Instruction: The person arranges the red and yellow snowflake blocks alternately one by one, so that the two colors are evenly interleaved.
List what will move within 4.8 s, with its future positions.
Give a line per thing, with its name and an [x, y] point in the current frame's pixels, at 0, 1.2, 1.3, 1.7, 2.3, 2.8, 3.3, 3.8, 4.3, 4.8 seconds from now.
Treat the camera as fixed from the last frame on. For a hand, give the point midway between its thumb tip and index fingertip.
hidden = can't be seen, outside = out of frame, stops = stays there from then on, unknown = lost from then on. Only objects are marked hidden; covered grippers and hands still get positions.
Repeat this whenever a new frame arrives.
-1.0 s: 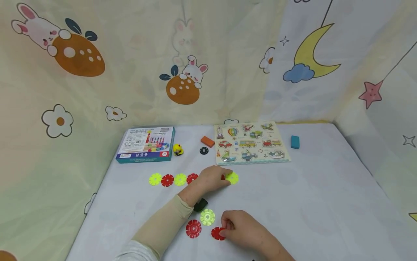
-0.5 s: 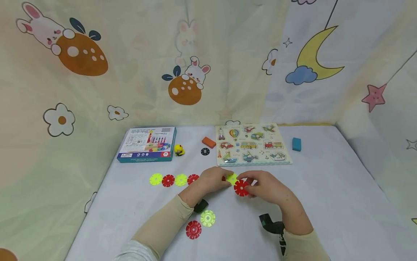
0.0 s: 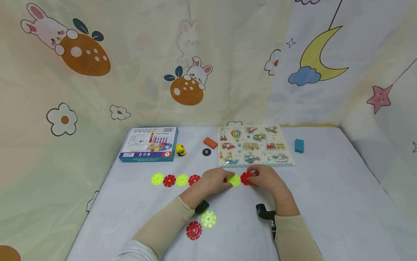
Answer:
yellow snowflake block: [208, 219] [208, 219] [208, 219] [208, 219] [216, 229] [233, 221] [265, 179] [261, 180] stops
left hand: [236, 182] [247, 182] [248, 181] [248, 181] [248, 181] [248, 181] [248, 181] [248, 182] [263, 181] [263, 181]
right hand: [250, 176] [252, 183] [249, 184] [218, 219] [216, 233] [231, 225] [264, 181] [265, 182] [267, 182] [243, 216]

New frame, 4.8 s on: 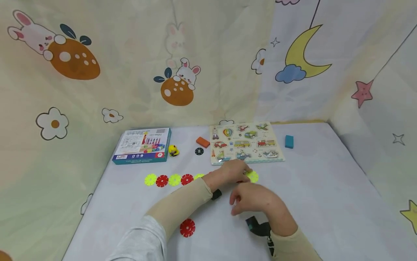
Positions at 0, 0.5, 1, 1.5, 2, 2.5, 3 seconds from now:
red snowflake block: [187, 228] [188, 231] [197, 242] [244, 184] [267, 175] stops
right hand: [233, 211] [193, 243] [199, 247] [242, 184] [267, 176] stops

